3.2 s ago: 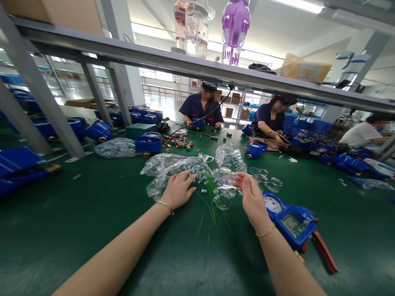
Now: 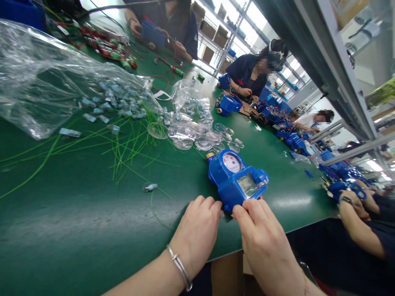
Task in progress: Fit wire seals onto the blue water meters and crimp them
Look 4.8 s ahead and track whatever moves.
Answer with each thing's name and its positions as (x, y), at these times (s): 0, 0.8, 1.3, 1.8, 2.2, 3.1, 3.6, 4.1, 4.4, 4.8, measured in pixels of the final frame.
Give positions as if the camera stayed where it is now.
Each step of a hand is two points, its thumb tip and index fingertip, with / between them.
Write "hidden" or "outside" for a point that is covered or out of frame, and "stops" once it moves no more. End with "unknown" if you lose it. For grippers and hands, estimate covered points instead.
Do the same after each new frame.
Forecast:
pale blue seal with green wire: hidden hidden (241, 264) (249, 244) (260, 241) (249, 241) (249, 242) (246, 240) (242, 234) (238, 232)
left hand: (220, 211)/(223, 213) (220, 210)/(225, 212) (192, 225)/(201, 230) (237, 286)/outside (241, 239)/(239, 250) (239, 242)/(241, 256) (237, 243)/(241, 257) (241, 234)/(245, 224) (244, 227)/(240, 236) (241, 227)/(244, 234)
right hand: (240, 219)/(232, 214) (238, 218)/(229, 211) (247, 228)/(236, 212) (249, 248)/(248, 241) (270, 254)/(263, 231) (250, 260)/(258, 236) (247, 259)/(256, 235) (241, 255)/(249, 229) (237, 252)/(254, 227) (239, 244)/(234, 237)

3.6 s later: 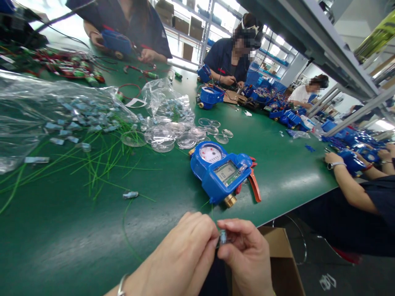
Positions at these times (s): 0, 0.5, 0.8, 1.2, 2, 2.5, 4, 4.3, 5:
pale blue seal with green wire: (223, 237) (219, 235) (213, 231) (211, 228) (216, 227) (226, 217) (220, 221) (218, 221) (216, 219)
left hand: (210, 240)/(216, 253) (211, 231)/(217, 219) (211, 224)/(213, 233) (209, 224)/(216, 230) (206, 224)/(219, 215) (207, 229)/(208, 211) (202, 229)/(202, 232) (200, 229)/(201, 232) (198, 229)/(199, 232)
right hand: (219, 256)/(228, 229) (215, 252)/(223, 223) (209, 250)/(225, 221) (214, 241)/(209, 235) (223, 238)/(211, 233) (233, 225)/(220, 231) (226, 232)/(216, 240) (223, 234)/(215, 239) (221, 231)/(213, 237)

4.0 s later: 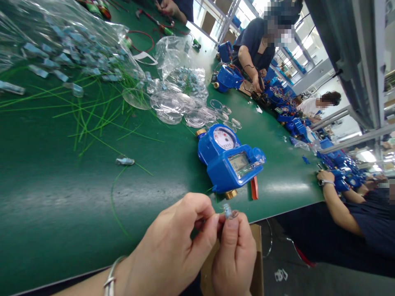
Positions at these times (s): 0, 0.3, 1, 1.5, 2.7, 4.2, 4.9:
pale blue seal with green wire: (227, 211) (226, 211) (223, 208) (221, 210) (223, 225) stops
left hand: (209, 216)/(211, 219) (208, 215)/(211, 220) (205, 215)/(208, 219) (208, 209)/(217, 207) (218, 224)/(230, 227) (215, 223)/(221, 226) (221, 220)/(225, 227)
right hand: (229, 224)/(216, 230) (227, 225)/(216, 228) (224, 222)/(214, 225) (222, 221)/(219, 209) (231, 233)/(223, 239) (225, 229)/(219, 228) (227, 236)/(216, 234)

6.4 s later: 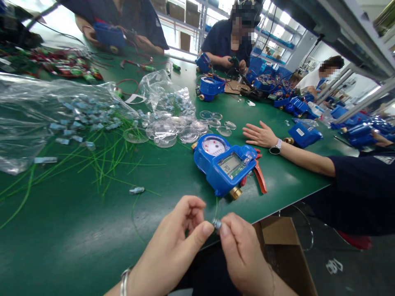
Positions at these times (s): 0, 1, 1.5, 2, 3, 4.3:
pale blue seal with green wire: (217, 224) (216, 220) (212, 208) (211, 208) (212, 204) (213, 201)
left hand: (211, 219)/(212, 219) (215, 206)/(211, 228) (217, 197)/(214, 211) (213, 195)/(210, 214) (211, 191)/(208, 211) (216, 189)/(214, 204)
right hand: (221, 231)/(218, 244) (219, 227)/(211, 225) (216, 215)/(212, 211) (215, 212)/(208, 213) (215, 205)/(208, 215) (218, 203)/(209, 212)

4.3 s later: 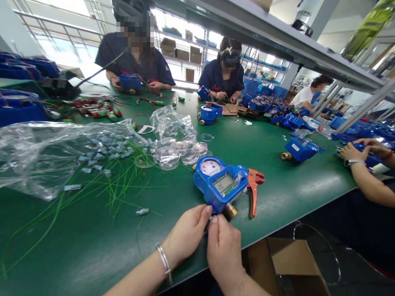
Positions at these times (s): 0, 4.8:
blue water meter: (219, 181) (174, 202)
left hand: (212, 207)/(213, 222) (134, 203)/(159, 171)
right hand: (215, 221)/(208, 230) (179, 137)/(185, 133)

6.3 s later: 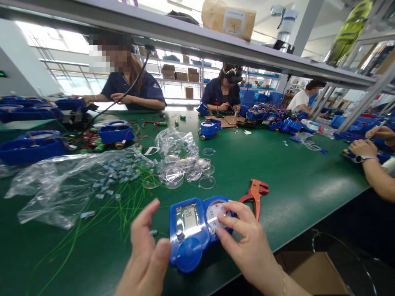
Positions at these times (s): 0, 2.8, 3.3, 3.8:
blue water meter: (199, 229) (200, 229) (193, 236) (199, 240)
orange pliers: (256, 195) (279, 214) (253, 199) (253, 199)
right hand: (222, 230)/(217, 218) (290, 235)/(284, 215) (243, 224)/(242, 185) (217, 248)/(221, 217)

